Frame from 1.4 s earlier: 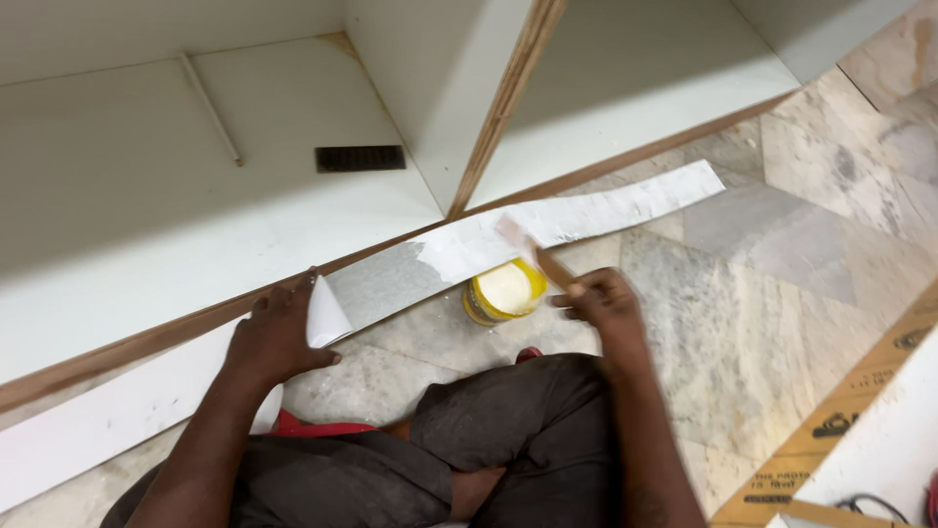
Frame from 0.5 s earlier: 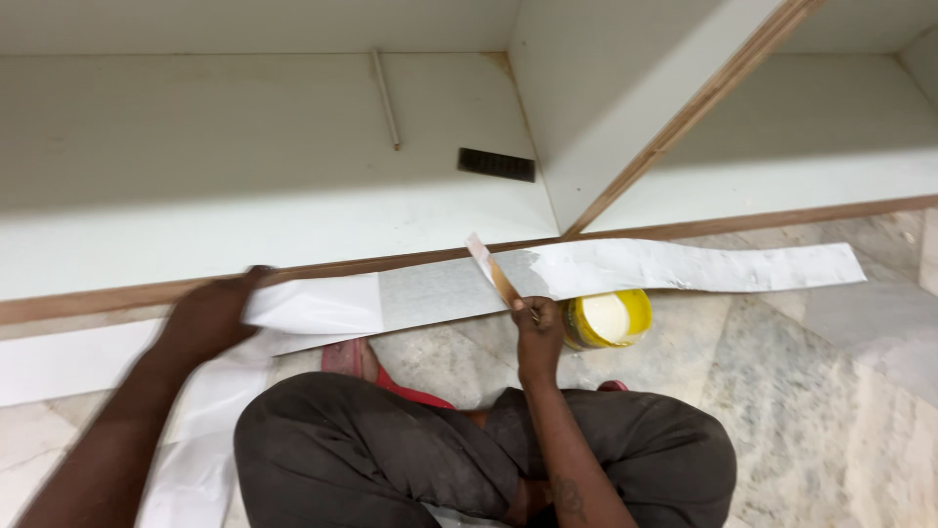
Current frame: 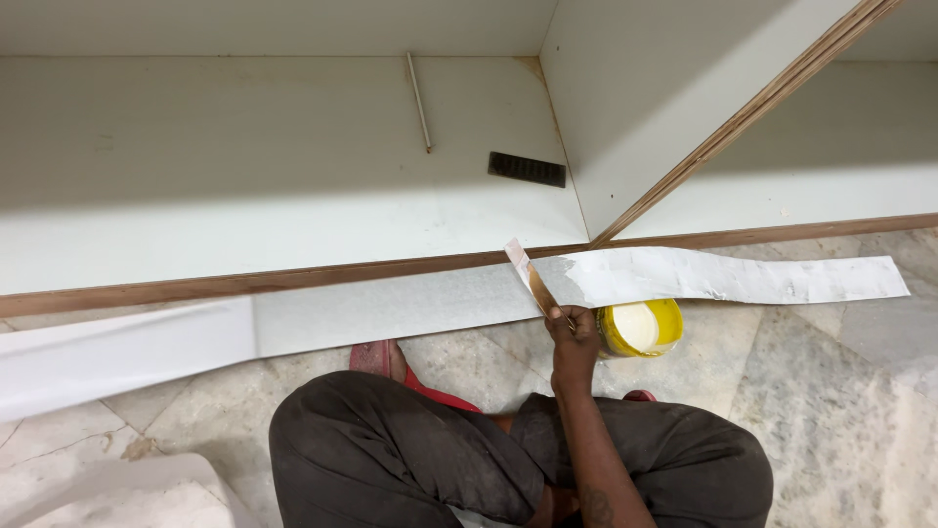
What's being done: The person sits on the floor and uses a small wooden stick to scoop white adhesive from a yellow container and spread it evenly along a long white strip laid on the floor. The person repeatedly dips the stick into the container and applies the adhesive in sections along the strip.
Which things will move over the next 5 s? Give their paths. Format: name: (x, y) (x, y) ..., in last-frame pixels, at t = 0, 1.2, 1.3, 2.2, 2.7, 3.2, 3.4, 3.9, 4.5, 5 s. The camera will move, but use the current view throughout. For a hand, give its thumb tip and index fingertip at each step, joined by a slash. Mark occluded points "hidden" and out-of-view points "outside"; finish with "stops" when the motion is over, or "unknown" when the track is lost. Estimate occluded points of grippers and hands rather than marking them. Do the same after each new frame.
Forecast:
wooden spreader stick: (535, 282) (544, 281) (549, 281) (574, 276) (707, 337) (639, 321) (667, 338) (673, 340) (679, 335) (672, 346)
long white laminate strip: (469, 296) (496, 281) (494, 281) (505, 275) (534, 277) stops
white peel-off backing film: (103, 359) (333, 323) stops
left hand: (259, 340)/(254, 283) (425, 334)/(440, 260) (423, 333)/(435, 259) (423, 336)/(427, 259) (461, 331)/(459, 238) (471, 331)/(466, 236) (469, 331)/(464, 236) stops
right hand: (555, 310)/(557, 313) (564, 310)/(566, 312) (568, 310)/(568, 311) (587, 309)/(582, 309) (748, 360)/(750, 354) (655, 319)/(654, 318) (708, 336)/(700, 338) (728, 358)/(701, 355) (719, 372)/(712, 361) (725, 364)/(703, 365)

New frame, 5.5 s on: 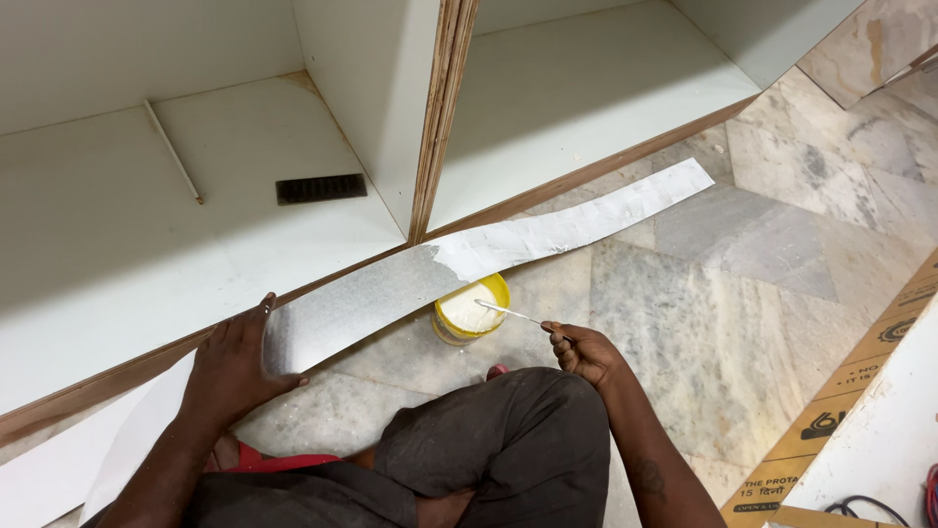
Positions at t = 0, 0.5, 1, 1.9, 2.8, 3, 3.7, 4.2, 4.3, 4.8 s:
wooden spreader stick: (516, 314) (465, 283) (396, 317) (378, 337) (361, 320) (443, 268) (449, 257) (388, 282) (432, 278) (473, 302)
long white laminate strip: (374, 295) (368, 302) (358, 310) (352, 312) (347, 312) (351, 310) (356, 305) stops
right hand: (558, 325)/(544, 325) (513, 284)/(506, 287) (429, 371)/(414, 350) (419, 358)/(410, 347) (386, 361)/(385, 343) (457, 322)/(454, 291) (468, 299)/(465, 272) (424, 332)/(407, 298) (465, 335)/(453, 305) (496, 308)/(482, 304)

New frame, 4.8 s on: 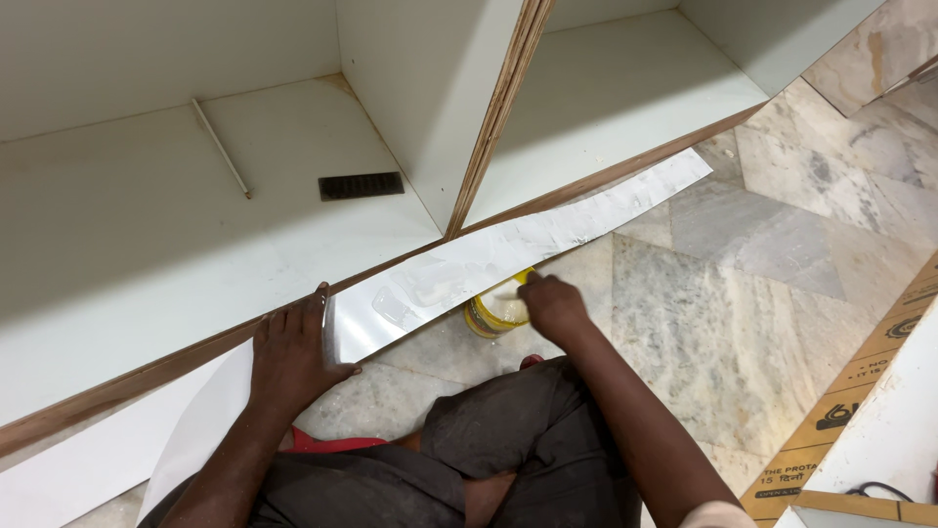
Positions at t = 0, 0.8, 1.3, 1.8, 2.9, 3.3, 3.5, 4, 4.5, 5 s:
wooden spreader stick: (511, 295) (569, 282) (439, 295) (440, 334) (482, 338) (487, 292) (467, 304) (496, 303) (513, 285) (506, 277)
right hand: (534, 300)/(520, 297) (606, 292)/(591, 293) (466, 343)/(456, 310) (471, 381)/(459, 349) (508, 355)/(496, 341) (487, 322)/(490, 302) (482, 325)/(478, 307) (501, 314)/(498, 297) (521, 321)/(522, 298) (511, 310)/(515, 293)

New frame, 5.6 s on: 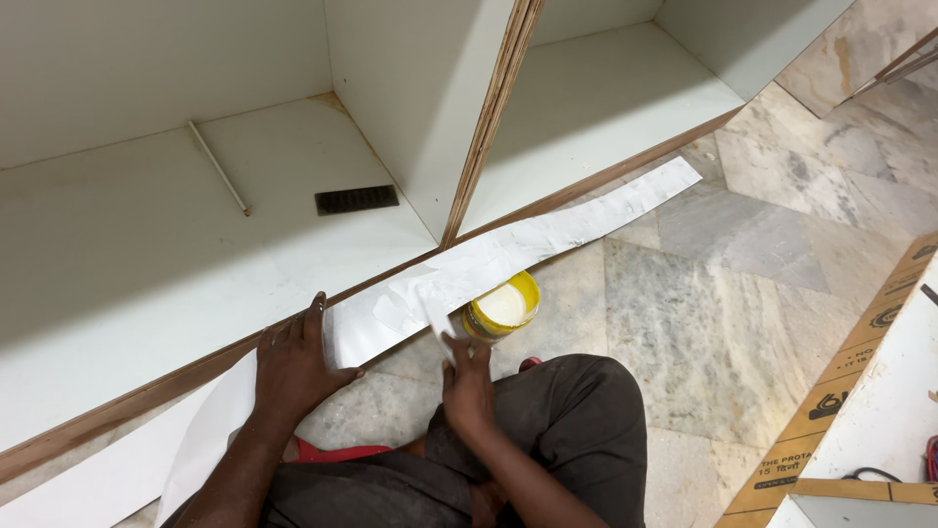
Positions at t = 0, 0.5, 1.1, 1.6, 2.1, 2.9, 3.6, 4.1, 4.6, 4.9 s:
wooden spreader stick: (440, 323) (542, 318) (523, 277) (538, 287) (429, 315) (442, 277) (449, 323) (416, 329) (452, 289) (377, 314)
right hand: (448, 366)/(447, 335) (575, 328)/(564, 322) (540, 273)/(545, 280) (575, 296)/(563, 287) (450, 368)/(445, 334) (458, 312)/(450, 290) (455, 372)/(453, 343) (446, 369)/(437, 341) (465, 334)/(457, 304) (414, 346)/(401, 322)

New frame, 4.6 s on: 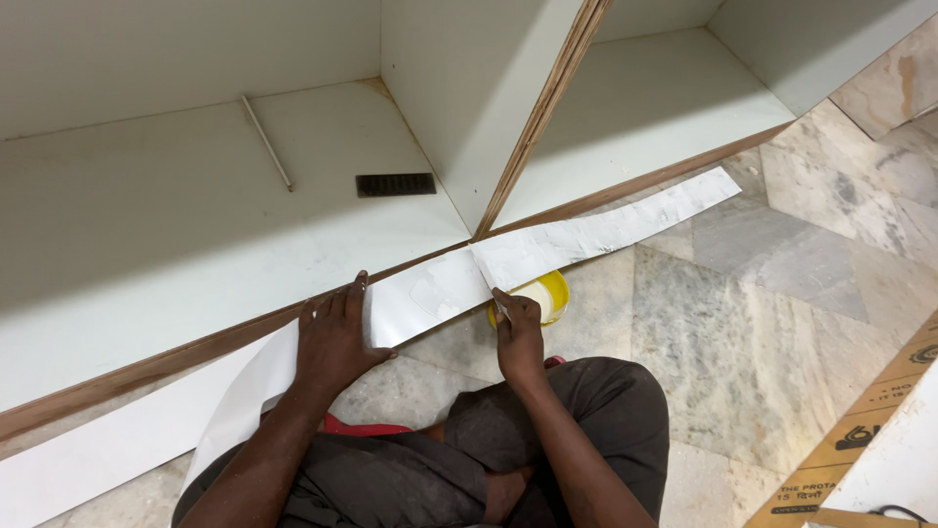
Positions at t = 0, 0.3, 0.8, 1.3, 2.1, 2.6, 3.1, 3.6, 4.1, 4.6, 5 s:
wooden spreader stick: (487, 279) (413, 297) (411, 290) (431, 320) (484, 271) (476, 227) (425, 324) (515, 310) (445, 247) (444, 255) (457, 309)
left hand: (395, 361)/(358, 275) (397, 358)/(360, 272) (397, 358)/(358, 270) (399, 357)/(358, 269) (398, 357)/(366, 271) (396, 356)/(368, 269) (399, 349)/(360, 261) (397, 351)/(364, 264) (404, 358)/(378, 273) (402, 355)/(371, 269) (401, 348)/(363, 260)
right hand: (495, 325)/(490, 294) (446, 331)/(436, 306) (441, 321)/(430, 295) (464, 358)/(452, 331) (497, 310)/(492, 280) (509, 236)/(498, 230) (435, 375)/(432, 344) (532, 325)/(517, 312) (463, 229)/(461, 231) (475, 268)/(467, 261) (474, 359)/(471, 330)

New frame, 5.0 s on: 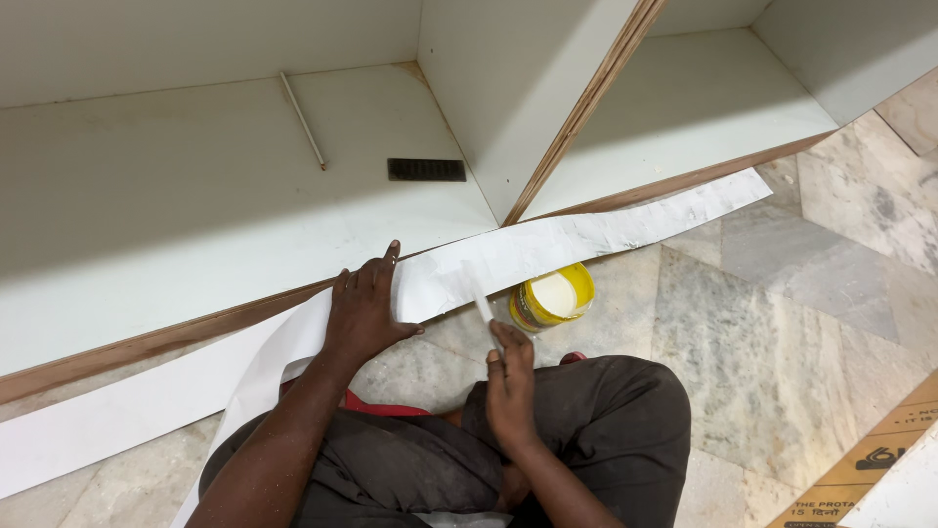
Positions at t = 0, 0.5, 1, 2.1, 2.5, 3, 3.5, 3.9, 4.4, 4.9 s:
wooden spreader stick: (481, 301) (423, 300) (445, 299) (505, 309) (485, 292) (555, 252) (610, 267) (632, 262) (658, 255) (651, 274)
long white laminate strip: (459, 273) (461, 272) (459, 273) (463, 270) (463, 269) (469, 267) (478, 266) (479, 262) (478, 268) (473, 269)
left hand: (421, 336)/(391, 244) (423, 332)/(388, 242) (419, 334)/(387, 243) (421, 330)/(388, 243) (420, 332)/(390, 243) (419, 335)/(396, 248) (415, 337)/(390, 249) (424, 330)/(396, 249) (415, 330)/(386, 260) (408, 332)/(381, 262)
right hand: (495, 351)/(493, 322) (445, 346)/(437, 320) (465, 338)/(456, 313) (513, 366)/(516, 334) (501, 341)/(498, 311) (578, 297)/(567, 266) (624, 306)/(619, 282) (644, 307)/(639, 283) (664, 287)/(660, 270) (661, 305)/(657, 286)

